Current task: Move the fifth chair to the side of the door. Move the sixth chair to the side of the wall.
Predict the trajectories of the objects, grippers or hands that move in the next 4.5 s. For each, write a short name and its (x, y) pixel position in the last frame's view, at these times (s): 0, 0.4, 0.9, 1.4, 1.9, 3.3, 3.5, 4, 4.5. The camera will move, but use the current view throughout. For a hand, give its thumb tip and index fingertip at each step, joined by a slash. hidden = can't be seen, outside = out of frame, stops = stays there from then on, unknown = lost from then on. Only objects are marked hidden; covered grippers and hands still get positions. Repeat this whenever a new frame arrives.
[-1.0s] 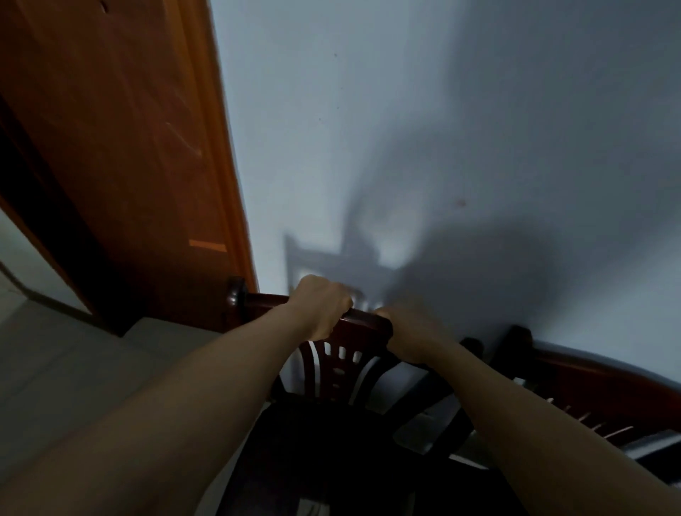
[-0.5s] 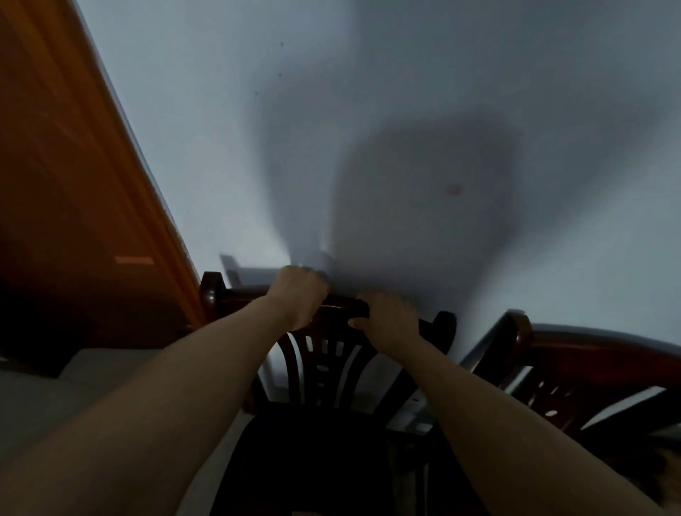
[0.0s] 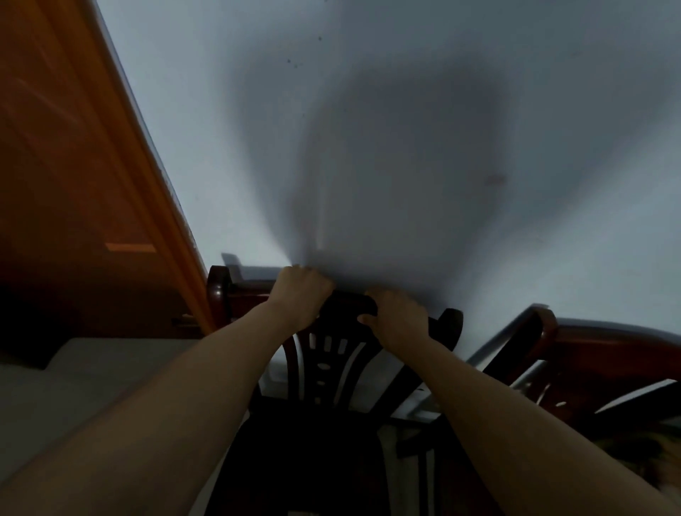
dark wooden chair: (319, 404) (318, 414) (318, 436) (318, 436) (318, 436) hidden hidden hidden hidden
left hand: (311, 298)/(318, 289) (305, 334)/(323, 278) (247, 444)/(240, 350) outside unknown
right hand: (360, 313)/(365, 295) (352, 351)/(366, 285) (313, 422)/(310, 342) outside/(43, 466) outside unknown

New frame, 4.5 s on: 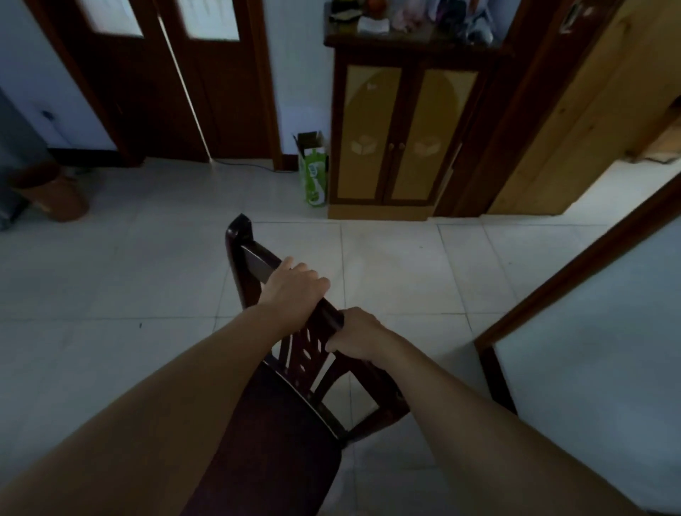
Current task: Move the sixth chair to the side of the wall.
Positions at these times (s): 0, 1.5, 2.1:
dark wooden chair: (300, 392) (524, 360) (560, 369)
left hand: (313, 295)/(317, 288) outside outside
right hand: (332, 349)/(336, 342) outside outside

